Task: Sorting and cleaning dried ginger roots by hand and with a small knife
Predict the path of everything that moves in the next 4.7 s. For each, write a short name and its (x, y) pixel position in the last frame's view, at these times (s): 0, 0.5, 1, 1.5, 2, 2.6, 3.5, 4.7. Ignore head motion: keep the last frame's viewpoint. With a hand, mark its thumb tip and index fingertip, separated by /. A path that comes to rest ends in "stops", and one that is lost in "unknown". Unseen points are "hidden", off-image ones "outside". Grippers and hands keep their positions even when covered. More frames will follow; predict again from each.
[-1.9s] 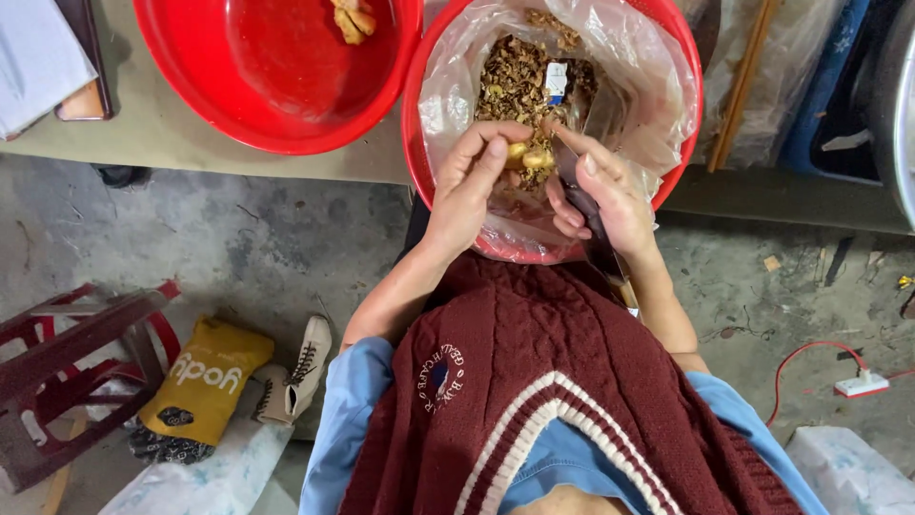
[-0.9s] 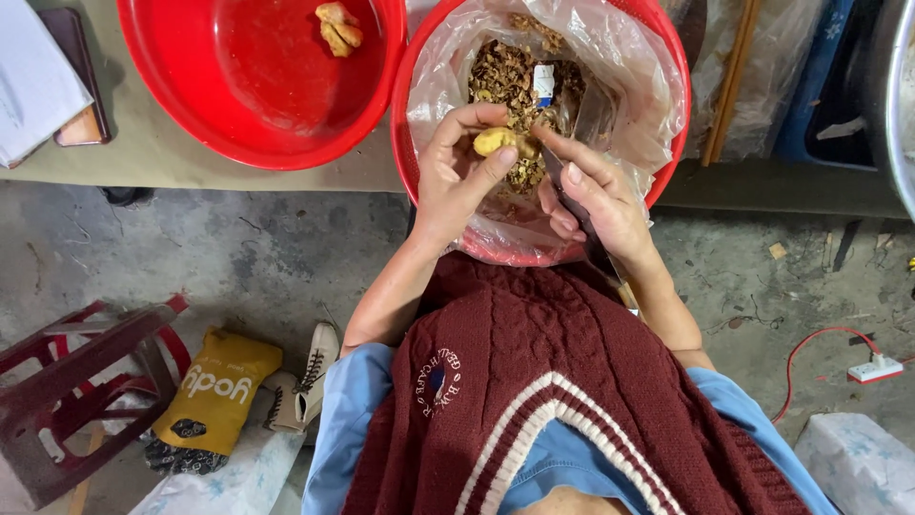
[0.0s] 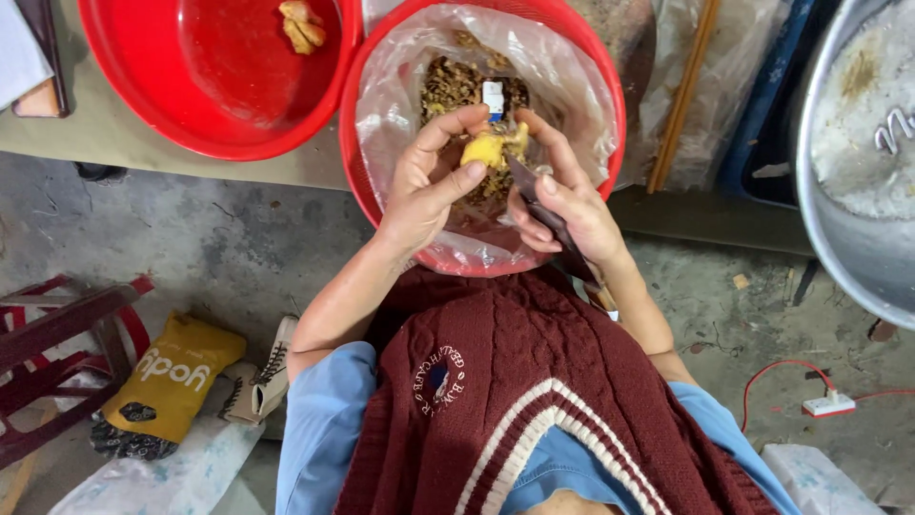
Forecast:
knobby yellow ginger root piece: (495, 146) (527, 130) (483, 149) (455, 136) (463, 131) (467, 137) (471, 141) (478, 146)
small knife with dark blade and wooden handle: (558, 232) (571, 215) (554, 236) (469, 194) (478, 192) stops
left hand: (482, 163)/(479, 110) (520, 159)/(516, 124) (474, 173)/(461, 128) (451, 167)/(440, 110) (462, 162)/(447, 105) (465, 170)/(451, 115) (465, 173)/(456, 119) (471, 179)/(465, 124)
right hand: (547, 183)/(522, 117) (533, 201)/(553, 128) (566, 201)/(505, 165) (448, 212)/(475, 136) (458, 207)/(485, 138) (461, 208)/(486, 151) (461, 210)/(487, 156) (466, 207)/(492, 159)

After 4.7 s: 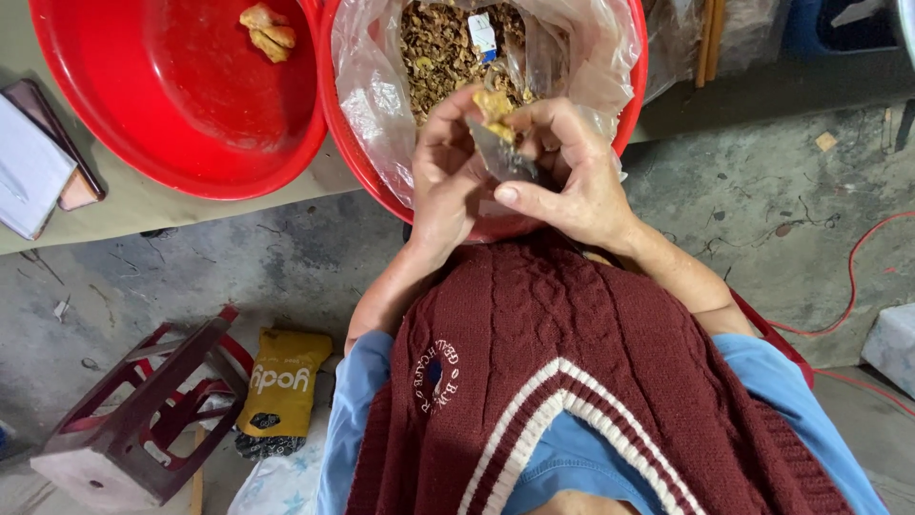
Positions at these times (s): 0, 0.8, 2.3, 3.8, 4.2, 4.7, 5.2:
small knife with dark blade and wooden handle: (512, 166) (515, 169) (576, 181) (570, 207) (573, 209) (564, 211) (571, 200)
left hand: (498, 153)/(474, 93) (499, 165)/(470, 100) (453, 125)/(467, 82) (463, 136)/(470, 100) (464, 133)/(472, 98) (464, 124)/(466, 95) (468, 132)/(470, 105)
right hand: (501, 189)/(515, 122) (502, 192)/(513, 143) (561, 139)/(521, 96) (530, 178)/(502, 108) (531, 179)/(503, 106) (520, 191)/(503, 104) (543, 176)/(509, 122)

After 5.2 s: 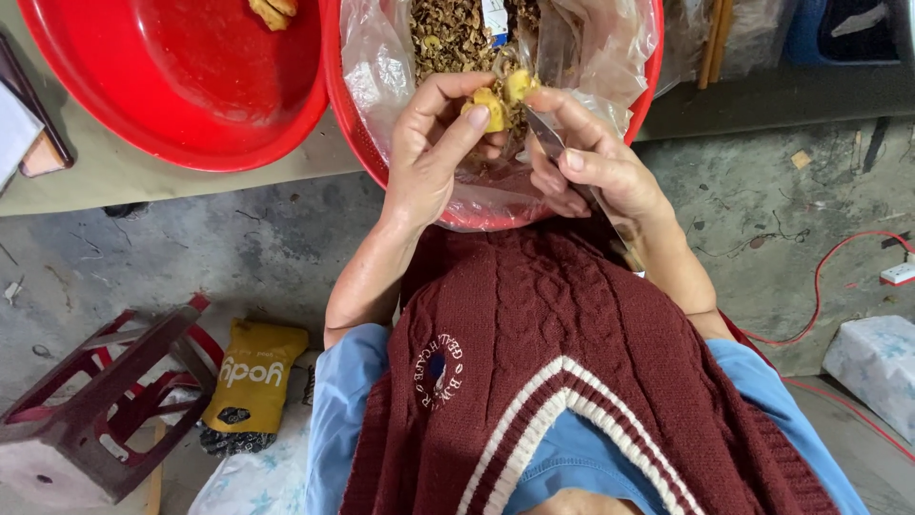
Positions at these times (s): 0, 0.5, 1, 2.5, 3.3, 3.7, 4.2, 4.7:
knobby yellow ginger root piece: (500, 100) (507, 105) (511, 96) (505, 105) (497, 134) (491, 180) (493, 164) (460, 105)
small knife with dark blade and wooden handle: (583, 189) (579, 185) (585, 187) (589, 184) (574, 217) (580, 250) (535, 204) (519, 140)
left hand: (481, 113)/(485, 85) (497, 111)/(504, 84) (502, 107)/(506, 74) (509, 140)/(488, 103) (507, 160)/(489, 118) (496, 209)/(479, 161) (503, 190)/(488, 147) (465, 125)/(443, 96)
right hand: (558, 162)/(523, 106) (561, 161)/(522, 99) (563, 159)/(528, 88) (563, 133)/(514, 82) (548, 184)/(519, 118) (558, 204)/(513, 149) (520, 212)/(538, 113) (517, 161)/(519, 70)

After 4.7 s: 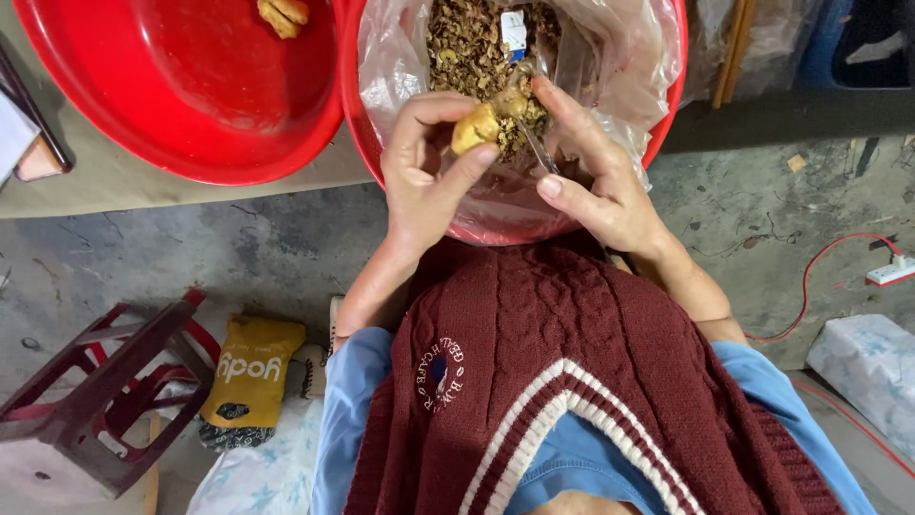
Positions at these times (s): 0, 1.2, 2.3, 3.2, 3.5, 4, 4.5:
knobby yellow ginger root piece: (485, 123) (491, 126) (497, 121) (497, 106) (493, 107) (503, 113) (494, 108)
small knife with dark blade and wooden handle: (543, 160) (539, 168) (522, 160) (522, 158) (518, 159) (516, 161) (552, 149)
left hand: (489, 143)/(468, 114) (495, 151)/(480, 104) (511, 130)/(502, 94) (519, 98)/(498, 86) (503, 89)/(494, 80) (537, 109)/(509, 94) (482, 102)/(487, 66)
right hand: (541, 181)/(546, 89) (538, 186)/(527, 105) (531, 176)/(506, 122) (528, 174)/(503, 122) (534, 178)/(497, 125) (526, 180)/(501, 126) (554, 157)/(517, 133)

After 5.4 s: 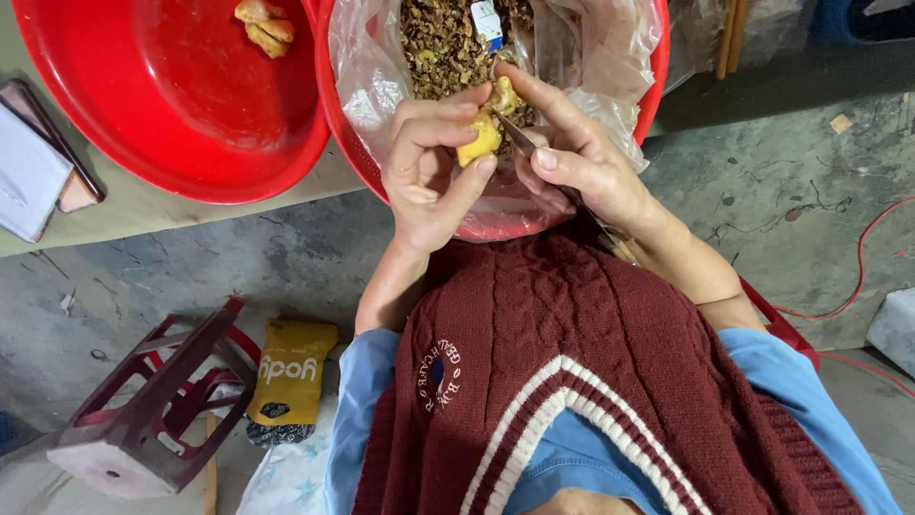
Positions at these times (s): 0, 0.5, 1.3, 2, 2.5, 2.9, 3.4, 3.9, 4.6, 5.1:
knobby yellow ginger root piece: (489, 123) (484, 122) (469, 122) (469, 126) (468, 129) (472, 128) (474, 129) (475, 125) (469, 122) (466, 115)
small knife with dark blade and wooden handle: (563, 189) (560, 190) (582, 175) (577, 198) (525, 142) (523, 145) (530, 148) (532, 138) (531, 139) (522, 147)
left hand: (488, 155)/(473, 136) (491, 152)/(466, 125) (477, 153)/(441, 98) (479, 148)/(456, 118) (484, 144)/(456, 108) (490, 144)/(462, 112) (491, 147)/(470, 123) (486, 146)/(475, 131) (480, 142)/(458, 118) (467, 145)/(462, 130)
right hand: (532, 159)/(503, 66) (528, 162)/(505, 66) (550, 134)/(515, 73) (532, 159)/(510, 83) (524, 152)/(508, 82) (520, 162)/(510, 80) (527, 158)/(504, 80) (533, 149)/(505, 87) (529, 154)/(507, 76) (524, 163)/(502, 89)

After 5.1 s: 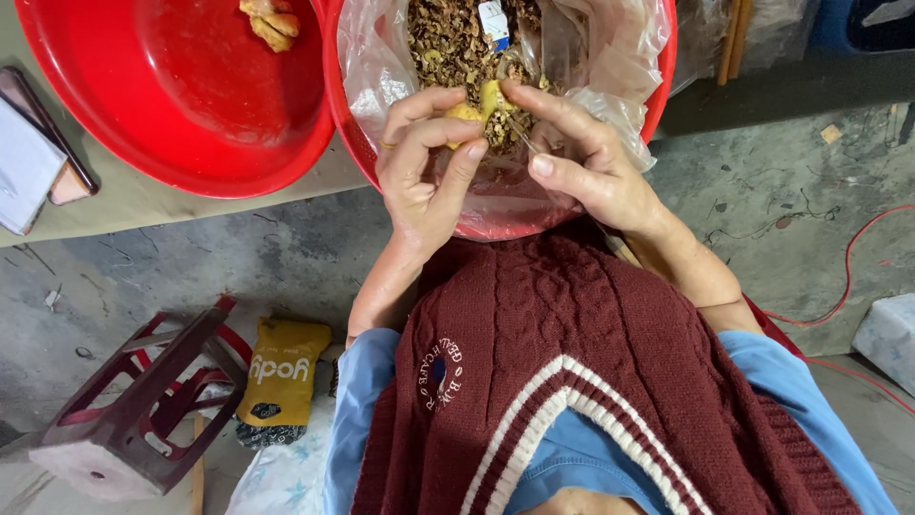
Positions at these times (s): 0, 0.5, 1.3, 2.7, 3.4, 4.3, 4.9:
left hand: (477, 142)/(472, 127) (481, 143)/(470, 114) (455, 129)/(454, 106) (458, 131)/(469, 99) (487, 145)/(475, 105) (468, 134)/(466, 97) (480, 134)/(464, 87)

